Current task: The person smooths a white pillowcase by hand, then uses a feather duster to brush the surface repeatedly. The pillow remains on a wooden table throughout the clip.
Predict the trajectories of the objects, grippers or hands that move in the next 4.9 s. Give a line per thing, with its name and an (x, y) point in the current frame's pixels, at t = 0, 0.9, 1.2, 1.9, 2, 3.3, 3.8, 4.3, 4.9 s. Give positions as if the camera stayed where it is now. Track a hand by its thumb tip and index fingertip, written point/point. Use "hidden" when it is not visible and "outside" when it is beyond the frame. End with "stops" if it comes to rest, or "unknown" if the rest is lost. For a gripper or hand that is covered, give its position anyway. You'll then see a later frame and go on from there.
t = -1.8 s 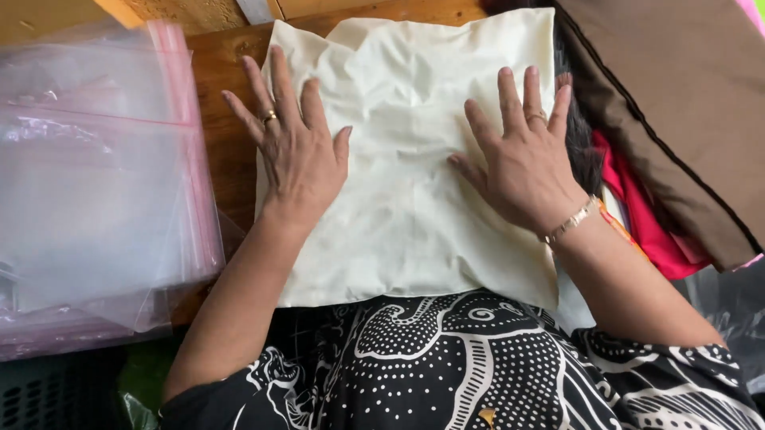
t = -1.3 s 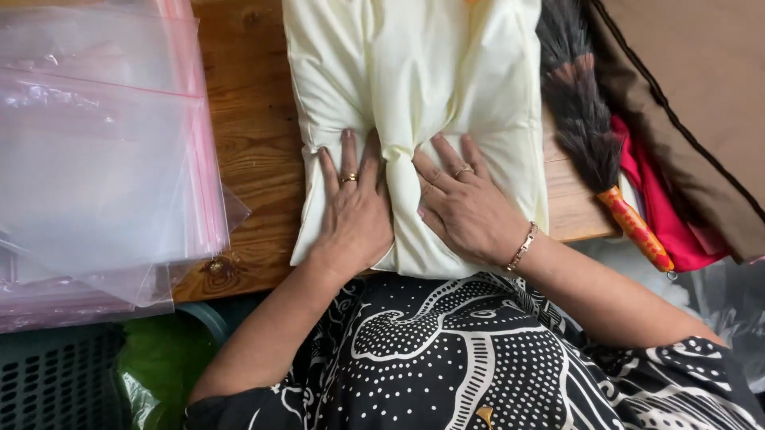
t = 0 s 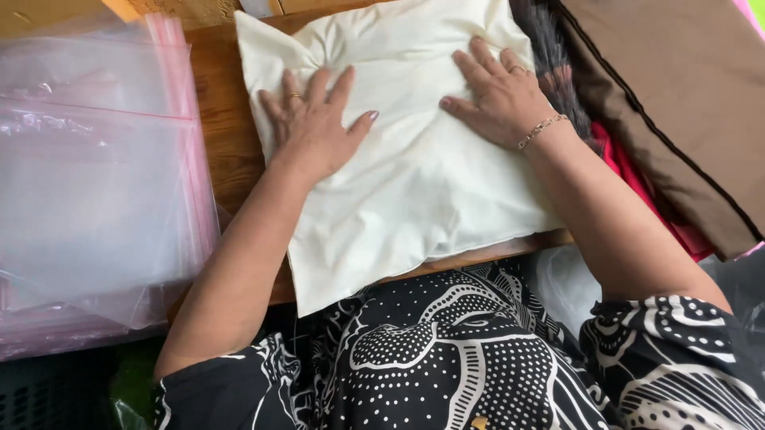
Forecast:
white square pillow: (400, 146) (428, 168) (426, 168) (415, 184) (422, 185) (416, 173) (409, 175) (404, 166) (403, 144)
left hand: (376, 111)/(353, 67) (358, 121)/(341, 116) (382, 175)/(344, 177) (389, 132)/(374, 104) (372, 127)/(349, 116) (359, 90)/(327, 57) (398, 105)/(384, 58) (387, 184)/(374, 141) (384, 150)/(344, 93)
right hand: (435, 104)/(450, 55) (501, 108)/(511, 122) (469, 65)/(479, 28) (432, 127)/(429, 124) (470, 105)/(479, 113) (446, 51)/(463, 49) (396, 82)/(391, 58) (449, 172)/(453, 152) (450, 146)/(453, 97)

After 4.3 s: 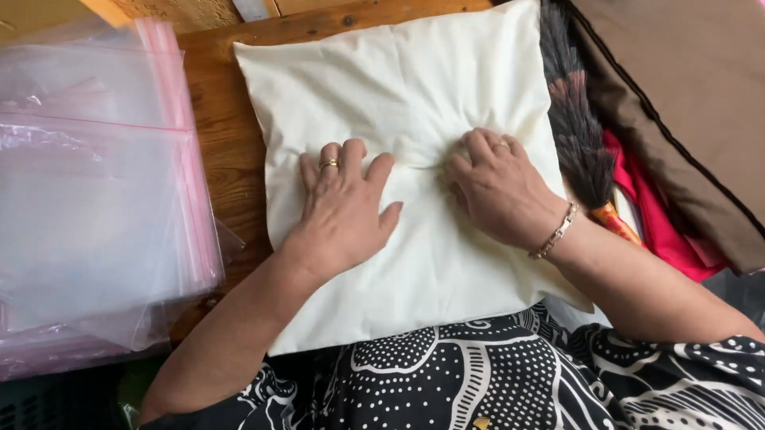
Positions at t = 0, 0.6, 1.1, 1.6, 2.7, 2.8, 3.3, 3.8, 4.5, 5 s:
white square pillow: (409, 177) (408, 156) (406, 138) (415, 126) (396, 162) (399, 159) (420, 157) (435, 152) stops
feather duster with orange handle: (574, 113) (574, 113) (574, 113) (574, 113) (446, 118) (514, 88) (483, 102) (547, 97) (594, 79) (620, 67)
left hand: (391, 197)/(377, 151) (388, 164)/(345, 103) (405, 190)/(378, 134) (433, 220)/(413, 162) (383, 135)/(348, 109) (387, 139)/(356, 88) (399, 138)/(339, 134) (380, 94)/(347, 76) (376, 143)/(334, 114) (388, 162)/(357, 187)
right hand: (455, 182)/(459, 160) (457, 158)/(460, 105) (456, 187)/(454, 135) (450, 232)/(432, 201) (522, 179)/(496, 131) (580, 148)/(557, 103) (560, 157)/(539, 117) (600, 177)/(586, 129) (626, 149)/(617, 104) (646, 137)/(641, 97)

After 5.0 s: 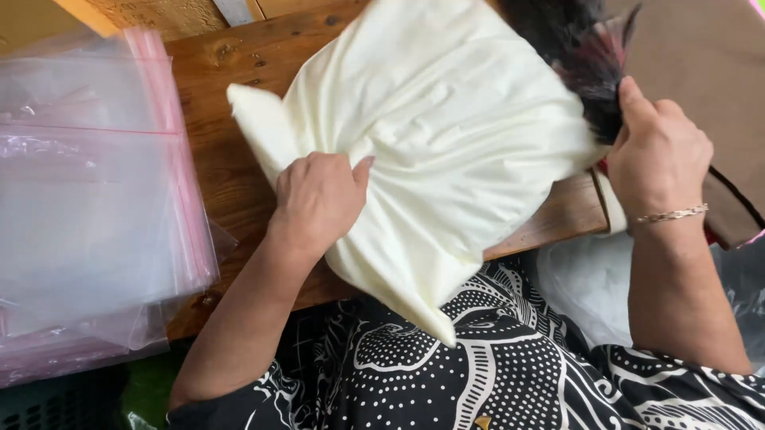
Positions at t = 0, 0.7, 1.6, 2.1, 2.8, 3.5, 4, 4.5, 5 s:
white square pillow: (424, 149) (422, 164) (420, 169) (414, 175) (417, 136) (409, 134) (391, 156) (390, 159) (386, 163)
feather duster with orange handle: (592, 57) (518, 82) (539, 94) (461, 128) (511, 100) (526, 23) (421, 122) (410, 135) (375, 112)
left hand: (373, 158)/(345, 184) (347, 116)/(304, 136) (386, 165)/(350, 117) (392, 151)/(356, 119) (378, 114)/(339, 80) (293, 116)/(287, 132) (387, 122)/(337, 70) (390, 129)/(350, 82) (372, 119)/(286, 62)
right hand: (623, 126)/(616, 87) (577, 157)/(560, 115) (587, 163)/(573, 117) (539, 183)/(512, 146) (570, 164)/(563, 125) (579, 56)/(570, 29) (503, 171)/(476, 130) (506, 161)/(475, 127) (457, 138)/(428, 108)

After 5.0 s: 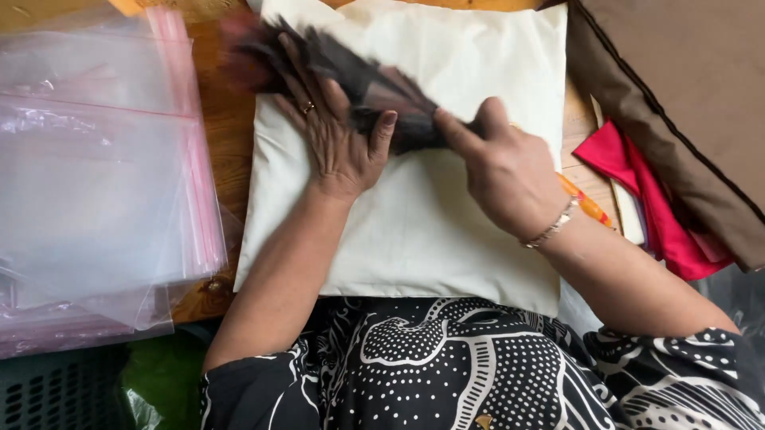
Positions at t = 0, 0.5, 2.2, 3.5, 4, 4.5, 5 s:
white square pillow: (404, 158) (409, 150) (407, 144) (409, 156) (419, 139) (431, 156) (415, 148)
feather duster with orange handle: (394, 105) (462, 104) (475, 8) (589, 54) (552, 81) (483, 104) (427, 116)
left hand: (394, 112)/(309, 48) (385, 110)/(343, 60) (313, 163)/(310, 175) (366, 137)/(328, 171) (361, 136)/(300, 121) (328, 104)/(311, 91) (369, 125)/(312, 69)
right hand: (478, 136)/(450, 104) (550, 167)/(525, 126) (556, 13)/(541, 11) (631, 121)/(622, 82) (606, 155)/(598, 117) (549, 166)/(540, 131) (503, 176)/(483, 136)

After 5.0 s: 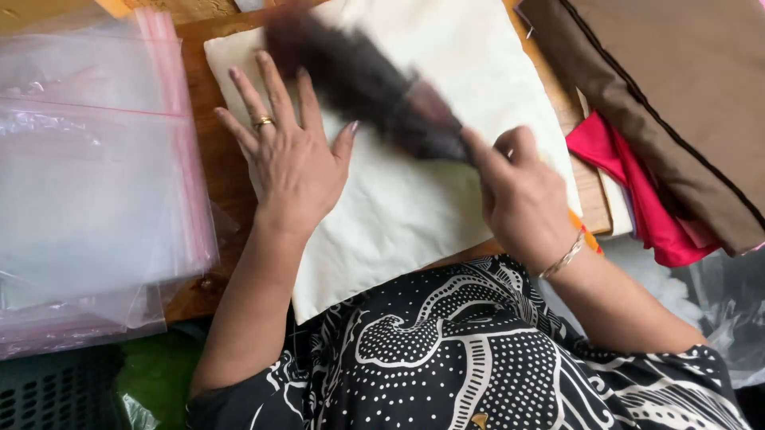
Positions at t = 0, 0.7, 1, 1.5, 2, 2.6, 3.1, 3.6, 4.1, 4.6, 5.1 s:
white square pillow: (400, 143) (407, 136) (399, 137) (402, 141) (409, 137) stops
feather duster with orange handle: (412, 113) (396, 157) (555, 51) (442, 110) (513, 65) (487, 86) (535, 83) (447, 125) (401, 168) (478, 99) (578, 79)
left hand: (356, 123)/(299, 70) (376, 133)/(348, 93) (377, 142)/(338, 88) (374, 144)/(328, 90) (290, 121)/(303, 67) (290, 118)/(313, 68) (397, 148)/(377, 90) (413, 172)/(296, 76) (364, 173)/(282, 66) (389, 152)/(317, 67) (402, 149)/(339, 78)
right hand: (487, 170)/(466, 131) (472, 200)/(440, 155) (602, 104)/(581, 75) (503, 153)/(485, 120) (568, 133)/(555, 81) (554, 133)/(528, 94) (582, 146)/(568, 108) (515, 177)/(489, 137) (469, 224)/(436, 175) (545, 176)/(525, 130) (606, 152)/(601, 106)

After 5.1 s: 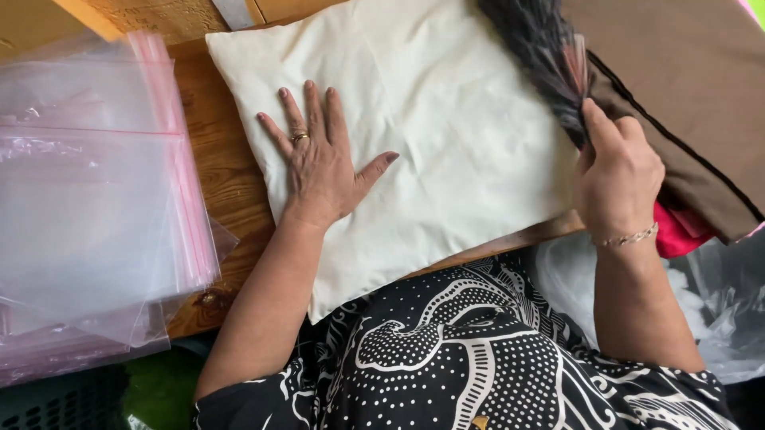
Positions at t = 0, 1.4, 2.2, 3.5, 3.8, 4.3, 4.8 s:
white square pillow: (404, 141) (409, 146) (414, 140) (367, 147) (348, 149) (396, 139) (456, 120)
feather duster with orange handle: (564, 78) (401, 146) (430, 129) (575, 110) stops
left hand: (394, 154)/(328, 88) (303, 143)/(227, 102) (382, 140)/(324, 87) (451, 119)/(413, 138) (481, 99)/(420, 149) (415, 80)/(429, 70) (408, 80)/(428, 64)
right hand: (597, 148)/(590, 102) (487, 185)/(447, 149) (502, 169)/(473, 133) (473, 136)/(473, 136) (420, 174)/(407, 170) (497, 146)/(482, 131) (516, 114)/(506, 92)

